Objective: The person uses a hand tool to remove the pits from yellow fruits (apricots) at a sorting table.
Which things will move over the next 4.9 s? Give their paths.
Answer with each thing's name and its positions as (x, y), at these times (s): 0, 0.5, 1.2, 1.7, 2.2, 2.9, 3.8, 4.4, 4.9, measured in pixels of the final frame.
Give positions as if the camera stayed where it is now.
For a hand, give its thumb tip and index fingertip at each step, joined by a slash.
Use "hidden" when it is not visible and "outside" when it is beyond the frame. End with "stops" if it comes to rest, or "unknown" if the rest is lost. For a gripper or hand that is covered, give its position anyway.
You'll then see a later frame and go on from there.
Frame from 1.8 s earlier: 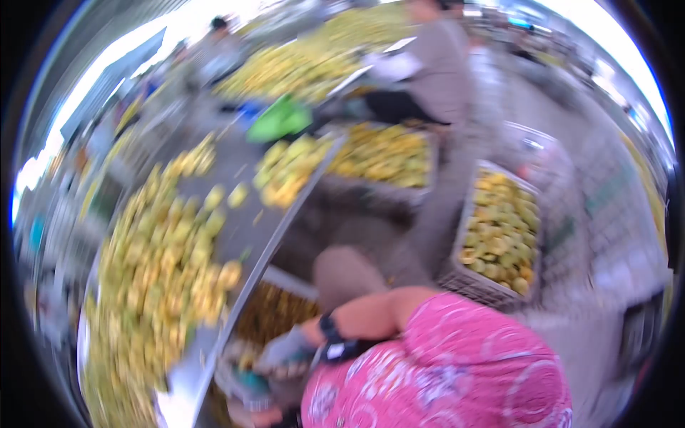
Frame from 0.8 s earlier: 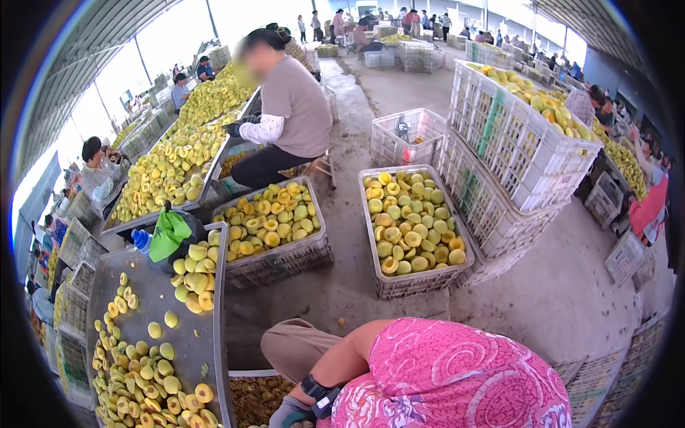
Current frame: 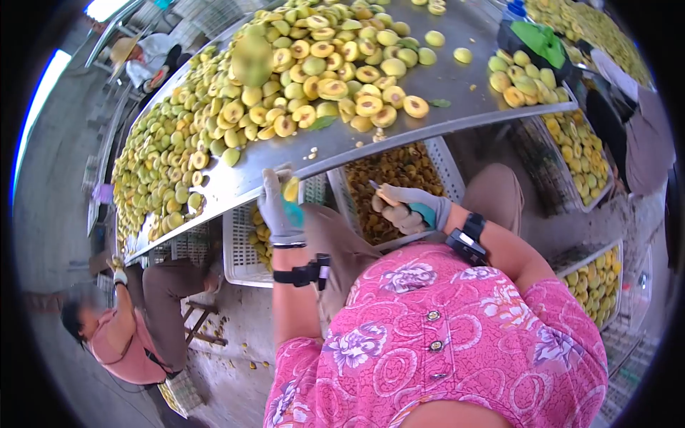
small metal pitting tool: (381, 193) (378, 195) (358, 147) (378, 155) (383, 169) (380, 169) (375, 191) (369, 189) (374, 181)
yellow apricot half: (285, 125) (276, 124) (314, 142) (370, 164) (357, 161) (367, 161) (371, 178) hidden hidden
left hand: (268, 167)/(288, 172) (282, 123)/(265, 122) (302, 139)/(307, 126) (353, 150)/(365, 139) (340, 146)/(352, 140) (337, 137)/(365, 142) (343, 144)/(375, 165) (282, 145)/(269, 143) (315, 116)/(312, 107)
right hand: (381, 184)/(378, 210) (381, 188)/(383, 209) (362, 166)/(366, 164) (380, 163)/(381, 142) (382, 181)/(381, 177) (375, 177)/(371, 171) (382, 187)/(382, 211) (376, 183)/(374, 205) (375, 181)/(378, 196)

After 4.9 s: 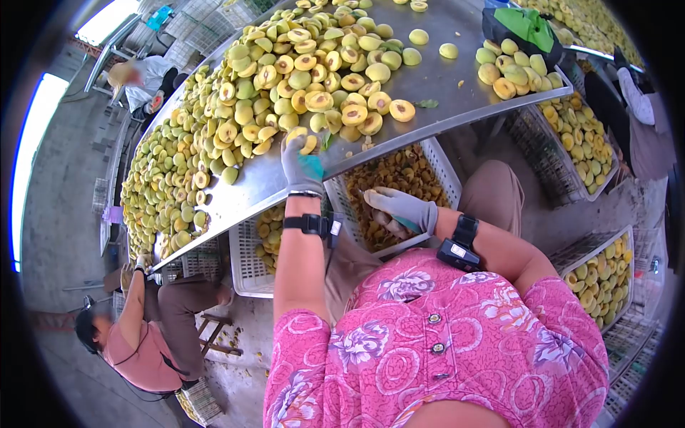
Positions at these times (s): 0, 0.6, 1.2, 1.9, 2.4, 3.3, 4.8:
small metal pitting tool: (366, 194) (356, 178) (358, 179) (364, 197) (369, 204) (373, 195) (370, 174)
yellow apricot half: (301, 139) (338, 173) (344, 177) (353, 188) (361, 195) hidden hidden
yellow apricot half: (318, 122) (318, 122) (318, 122) (318, 122) (318, 122) (318, 122) (357, 167)
left hand: (307, 132)/(304, 123) (313, 165)/(328, 151) (309, 167)/(341, 158) (314, 163)/(352, 173) (332, 166)/(364, 184) (263, 186)/(261, 183) (338, 156)/(352, 144)
right hand: (367, 194)/(371, 208) (354, 185)/(361, 181) (355, 187)/(356, 177) (359, 205)/(370, 213) (368, 206)/(379, 224) (375, 191)/(379, 213) (367, 179)/(364, 172)

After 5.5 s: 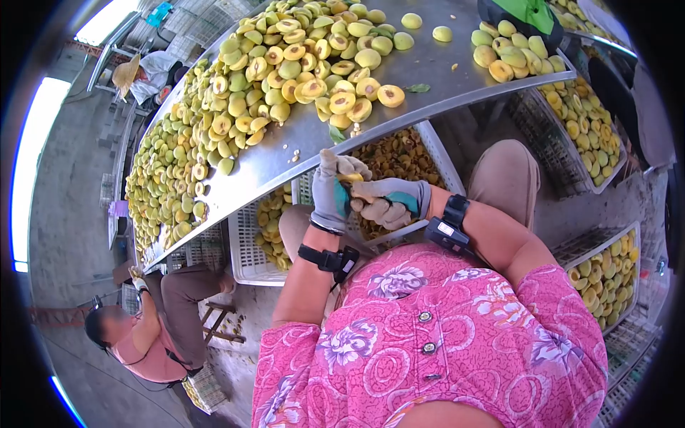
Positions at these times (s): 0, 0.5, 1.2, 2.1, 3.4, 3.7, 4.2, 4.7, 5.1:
small metal pitting tool: (354, 189) (351, 207) (352, 182) (351, 153) (351, 166) (353, 171) (356, 177) (354, 178) (351, 185)
yellow apricot half: (350, 177) (265, 203) hidden hidden hidden hidden hidden hidden hidden
yellow apricot half: (323, 108) (323, 108) (313, 118) (338, 151) (338, 161) (341, 168) (346, 171) (350, 167) (355, 169)
left hand: (323, 149)/(347, 169) (246, 180)/(262, 184) (320, 123)/(311, 103) (322, 146)/(331, 132) (310, 149)/(339, 144) (316, 146)/(345, 151) (336, 145)/(350, 157) (322, 138)/(347, 150) (336, 134)/(358, 153)
right hand: (356, 182)/(362, 205) (350, 199)/(358, 220) (351, 179)/(356, 198) (351, 159)/(347, 160) (350, 174)/(352, 167) (351, 180)/(358, 174) (354, 187)/(359, 181) (354, 178)/(360, 197) (352, 184)/(357, 203)

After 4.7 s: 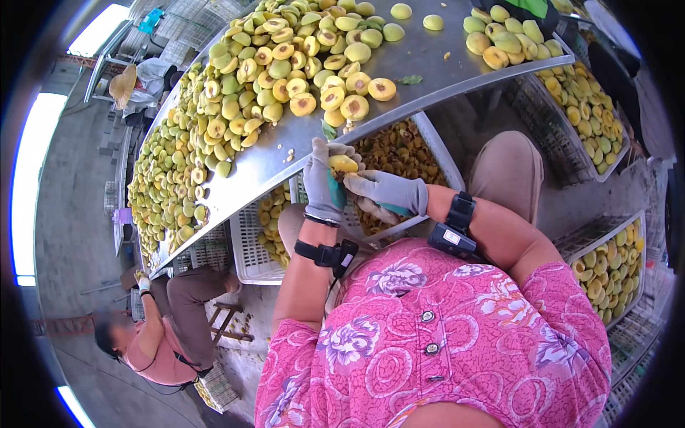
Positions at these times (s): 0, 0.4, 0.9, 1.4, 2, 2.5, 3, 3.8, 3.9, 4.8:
small metal pitting tool: (347, 177) (345, 183) (339, 196) (348, 193) (350, 157) (346, 149) (349, 151) (349, 164) (349, 164) (344, 181)
yellow apricot half: (342, 165) (348, 168) (335, 180) hidden hidden hidden hidden hidden hidden hidden
yellow apricot half: (303, 104) (303, 104) (303, 104) (303, 104) (301, 110) (325, 144) (339, 148) (340, 153) (340, 154) (343, 167)
left hand: (313, 138)/(339, 148) (325, 133)/(350, 151) (303, 155)/(332, 164) (242, 182)/(235, 177) (309, 110)/(297, 100) (300, 132)/(315, 122) (314, 133)/(326, 123) (306, 135)/(332, 134) (306, 135)/(336, 136) (315, 136)/(348, 151)
right hand: (346, 177)/(354, 195) (345, 183)/(352, 201) (346, 188)/(349, 210) (347, 188)/(353, 206) (347, 163)/(351, 175) (345, 154)/(346, 161) (346, 153)/(342, 152) (344, 165)/(343, 176) (344, 168)/(344, 180) (346, 177)/(353, 199)

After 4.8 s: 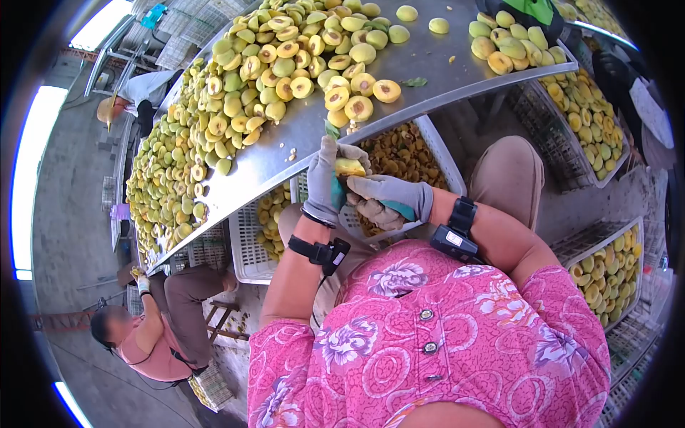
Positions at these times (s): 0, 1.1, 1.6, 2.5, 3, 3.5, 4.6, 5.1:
small metal pitting tool: (348, 181) (342, 195) (333, 214) (363, 141) (380, 137) (339, 163) (335, 174) (368, 175)
yellow apricot half: (349, 167) (337, 183) (317, 206) hidden hidden hidden hidden hidden
yellow apricot half: (338, 118) (338, 118) (338, 118) (338, 118) (331, 116) (302, 154) (318, 173) (301, 177)
green leaf: (332, 129) (332, 129) (332, 129) (332, 129) (337, 146) (341, 163) (384, 216) (384, 216)
left hand: (320, 135)/(353, 151) (308, 156)/(334, 166) (289, 178)/(318, 178) (300, 151)/(285, 137) (335, 117)/(317, 95) (282, 149)/(294, 137) (298, 166)/(314, 158) (279, 170)/(292, 166)
right hand: (350, 177)/(357, 199) (351, 188)/(353, 210) (340, 202)/(341, 227) (362, 140)/(363, 160) (380, 140)/(381, 156) (339, 166)/(345, 177) (336, 184)/(352, 173) (364, 184)/(374, 175)

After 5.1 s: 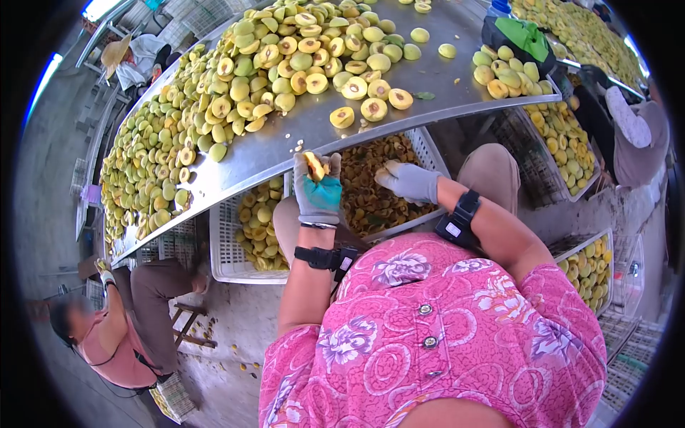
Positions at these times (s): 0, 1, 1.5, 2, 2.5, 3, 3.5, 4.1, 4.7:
small metal pitting tool: (380, 171) (352, 173) (360, 182) (364, 177) (381, 141) (386, 142) (384, 148) (377, 160) (366, 176)
yellow apricot half: (314, 166) (343, 162) (357, 171) hidden hidden hidden hidden hidden hidden
yellow apricot half: (342, 117) (342, 117) (342, 117) (342, 117) (357, 111) (370, 130) (386, 139) (372, 149) (365, 164)
left hand: (294, 155)/(310, 152) (315, 144)/(339, 146) (330, 147)/(354, 162) (238, 177)/(239, 175) (357, 114)/(347, 107) (341, 121)/(355, 112) (358, 125)/(368, 120) (346, 131)/(364, 131) (334, 134)/(365, 150)
right hand: (377, 178)/(384, 173) (349, 178)/(353, 182) (366, 177)/(371, 199) (370, 167)/(370, 188) (388, 141)/(381, 163) (387, 144)/(384, 157) (385, 153)/(378, 163) (377, 161)/(373, 174) (366, 174)/(372, 194)

